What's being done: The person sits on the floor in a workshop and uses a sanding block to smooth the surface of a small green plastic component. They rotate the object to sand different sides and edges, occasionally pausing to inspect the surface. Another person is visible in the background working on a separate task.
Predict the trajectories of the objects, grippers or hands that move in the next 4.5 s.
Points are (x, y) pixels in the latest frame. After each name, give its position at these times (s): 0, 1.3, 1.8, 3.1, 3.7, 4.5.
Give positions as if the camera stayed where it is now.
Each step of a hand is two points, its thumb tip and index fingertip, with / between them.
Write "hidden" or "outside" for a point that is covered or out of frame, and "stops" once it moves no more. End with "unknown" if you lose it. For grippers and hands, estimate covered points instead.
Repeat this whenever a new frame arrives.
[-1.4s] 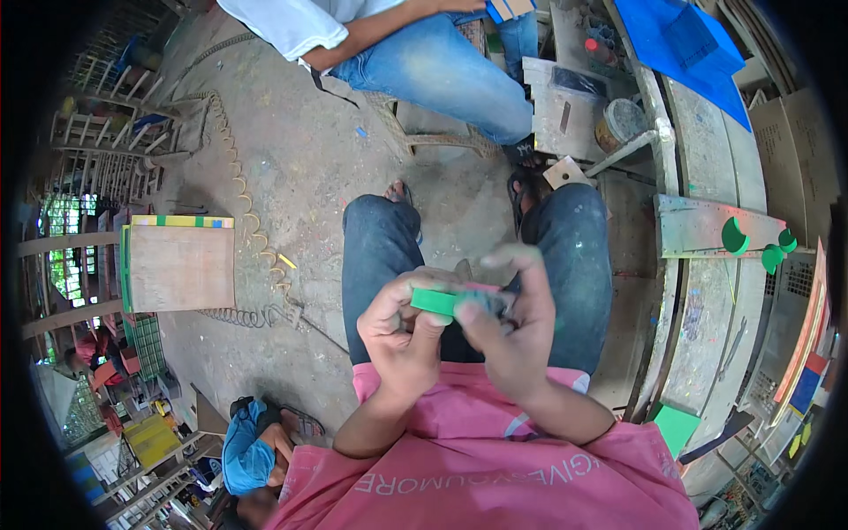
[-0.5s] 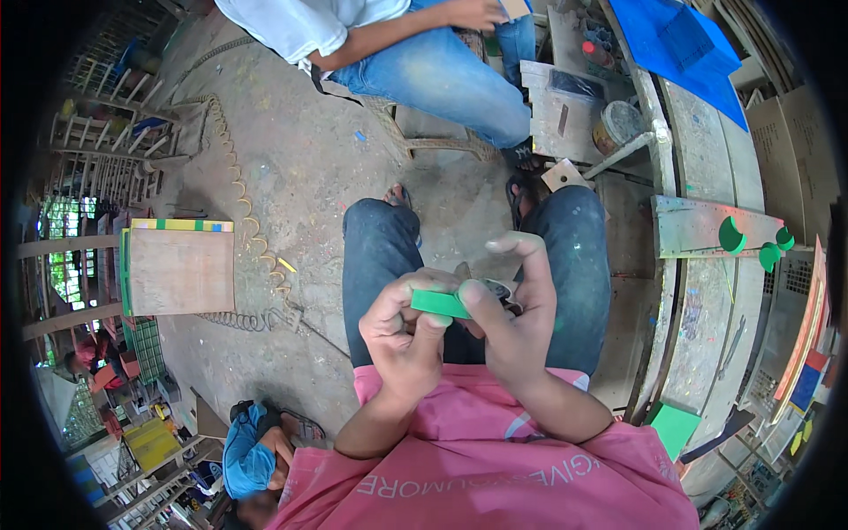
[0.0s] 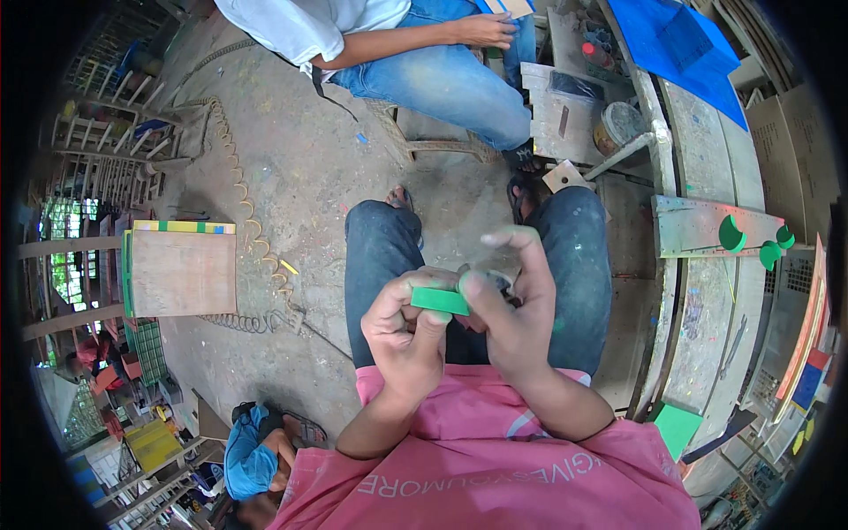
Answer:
green crescent-shaped piece: (439, 301) (424, 268) (445, 276) (436, 280) (443, 277) (444, 292)
small folded sandpaper: (489, 282) (473, 260) (491, 285) (482, 289) (487, 267) (497, 302)
left hand: (443, 314)/(439, 289) (439, 276)/(427, 252) (460, 286)/(452, 264) (446, 288)/(437, 265) (448, 286)/(440, 268) (455, 303)/(440, 274)
right hand: (466, 279)/(490, 241) (467, 266)/(489, 235) (469, 280)/(494, 248) (463, 284)/(480, 258) (472, 259)/(487, 235) (476, 294)/(506, 257)

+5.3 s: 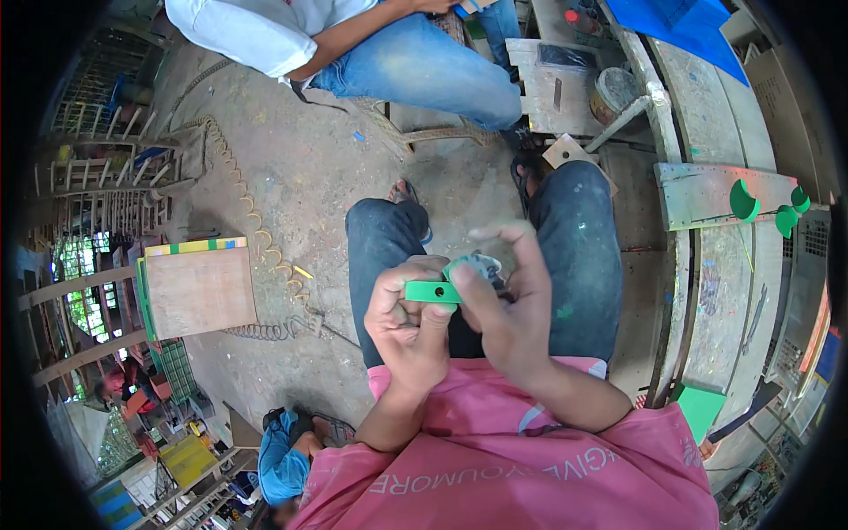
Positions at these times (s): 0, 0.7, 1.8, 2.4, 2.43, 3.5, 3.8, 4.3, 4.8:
green crescent-shaped piece: (432, 291) (439, 282) (424, 282) (438, 285) (438, 284) (461, 299) (444, 293) (430, 287) (429, 286)
small folded sandpaper: (474, 269) (478, 261) (473, 286) (501, 276) (496, 283) (531, 261) (488, 279) (474, 293) (474, 282)
left hand: (444, 300)/(428, 277) (451, 294)/(435, 272) (434, 290)/(425, 273) (441, 297)/(430, 268) (445, 299)/(432, 269) (467, 305)/(443, 278) (461, 304)/(438, 275) (450, 296)/(429, 271) (453, 293)/(430, 271)
right hand: (457, 273)/(477, 238) (464, 258)/(486, 218) (457, 282)/(479, 240) (488, 268)/(508, 229) (480, 275)/(502, 234) (512, 260)/(533, 225) (467, 279)/(493, 238) (455, 287)/(485, 244) (456, 285)/(476, 252)

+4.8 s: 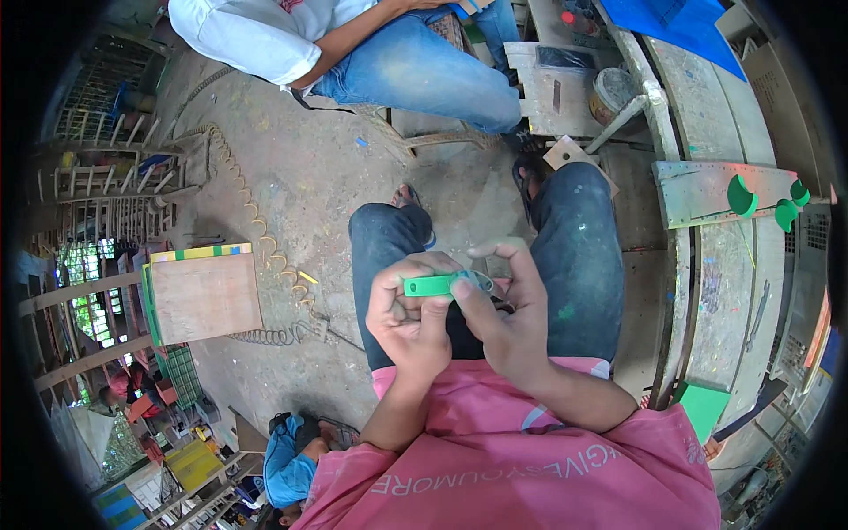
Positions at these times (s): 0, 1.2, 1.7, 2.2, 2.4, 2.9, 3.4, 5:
small folded sandpaper: (473, 281) (478, 267) (473, 272) (472, 276) (471, 252) (492, 274) (467, 275) (488, 264)
left hand: (453, 292)/(430, 271) (446, 299)/(427, 278) (439, 301)/(421, 279) (437, 299)/(424, 278) (438, 296)/(427, 277) (435, 299)/(418, 265) (446, 302)/(426, 277) (424, 281)/(434, 252)
right hand: (455, 285)/(475, 252) (463, 272)/(482, 235) (455, 284)/(475, 247) (456, 281)/(475, 241) (465, 252)/(484, 217) (476, 277)/(494, 236) (455, 279)/(480, 230) (473, 265)/(491, 225)

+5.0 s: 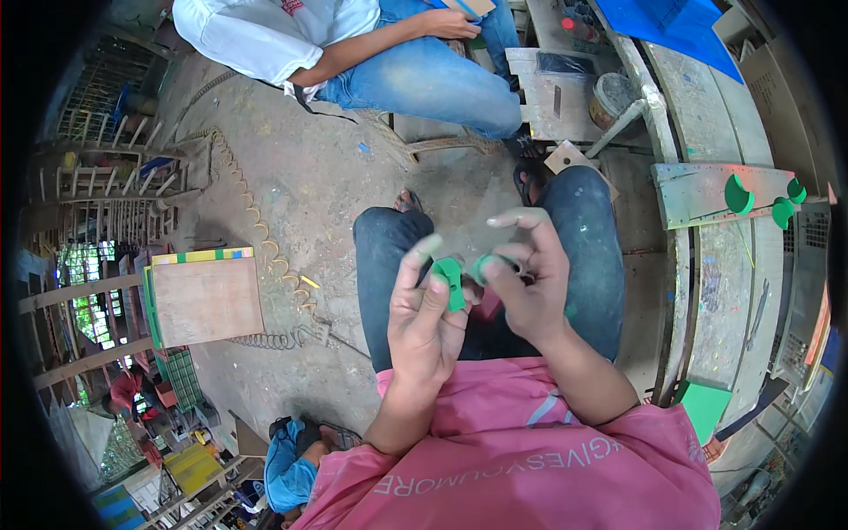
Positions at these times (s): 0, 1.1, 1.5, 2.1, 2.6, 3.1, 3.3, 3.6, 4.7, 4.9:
green crescent-shaped piece: (449, 282) (440, 305) (449, 231) hidden hidden hidden (459, 192) (464, 197) (479, 224) (478, 221)
small folded sandpaper: (492, 266) (491, 227) (483, 198) (460, 199) (469, 191) (472, 191) (484, 186) (489, 182) (494, 192) (516, 179)
left hand: (430, 283)/(439, 254) (423, 286)/(433, 277) (449, 231)/(457, 223) (428, 201)/(437, 193) (427, 197)/(432, 191) (431, 196)/(447, 194) (443, 199)/(455, 192) (460, 203)/(462, 186) (473, 218)/(480, 207) (465, 215)/(473, 199)
right hand: (478, 267)/(495, 228) (477, 236)/(500, 209) (473, 202)/(485, 201) (446, 213)/(468, 193) (457, 203)/(477, 200) (457, 199)/(473, 205) (469, 194)/(475, 196) (485, 187)/(489, 202) (488, 198)/(496, 185) (510, 182)/(512, 184)

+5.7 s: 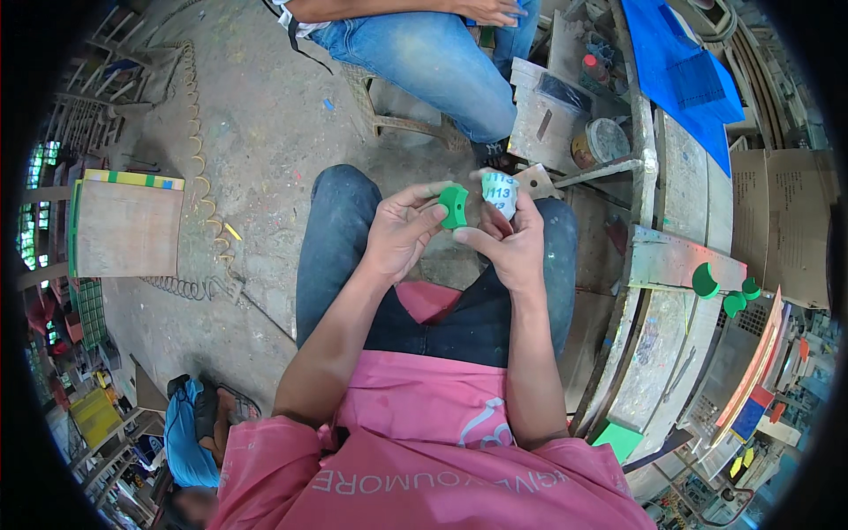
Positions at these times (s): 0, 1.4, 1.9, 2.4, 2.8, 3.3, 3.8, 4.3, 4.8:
green crescent-shaped piece: (453, 207) (462, 210) (462, 225) (458, 230) (459, 236) (458, 242) (456, 231) (448, 207) (434, 181)
small folded sandpaper: (498, 192) (499, 189) (512, 206) (504, 212) (499, 214) (500, 213) (498, 201) (478, 189) (488, 180)
left hand: (440, 209)/(447, 184) (454, 223)/(464, 202) (454, 237)/(464, 219) (451, 243)/(464, 225) (453, 248)/(467, 230) (451, 254)/(465, 233) (448, 254)/(458, 228) (446, 227)/(447, 198) (427, 190)/(433, 176)
right hand: (462, 226)/(484, 181) (493, 193)/(489, 201) (483, 205)/(503, 205) (485, 217)/(508, 186) (487, 223)/(505, 176) (494, 221)/(510, 176) (478, 217)/(491, 182) (462, 203)/(468, 192) (473, 189)/(483, 176)

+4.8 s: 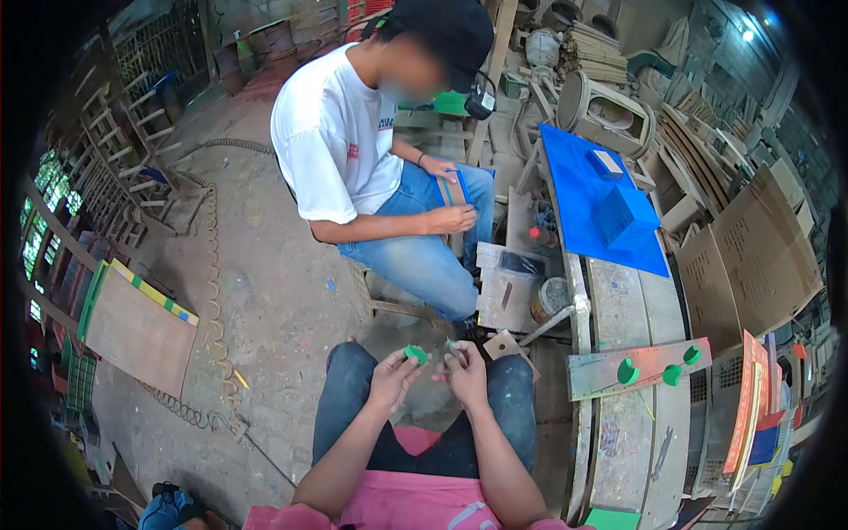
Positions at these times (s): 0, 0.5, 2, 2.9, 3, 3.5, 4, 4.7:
green crescent-shaped piece: (416, 354) (413, 356) (402, 358) (400, 360) (393, 360) (403, 392) (400, 419) (404, 417)
small folded sandpaper: (454, 350) (443, 346) (415, 364) (416, 356) (412, 360) (449, 385) (416, 445) (410, 402)
left hand: (411, 360)/(415, 350) (410, 364)/(413, 349) (404, 366)/(403, 353) (399, 372)/(396, 353) (396, 373)/(394, 353) (396, 403)/(400, 374) (402, 425)/(399, 402) (403, 437)/(385, 392)
right hand: (444, 358)/(451, 348) (443, 357)/(440, 344) (421, 383)/(414, 360) (423, 383)/(414, 355) (421, 386)/(411, 357) (459, 396)/(449, 376) (449, 429)/(428, 428) (433, 424)/(415, 397)

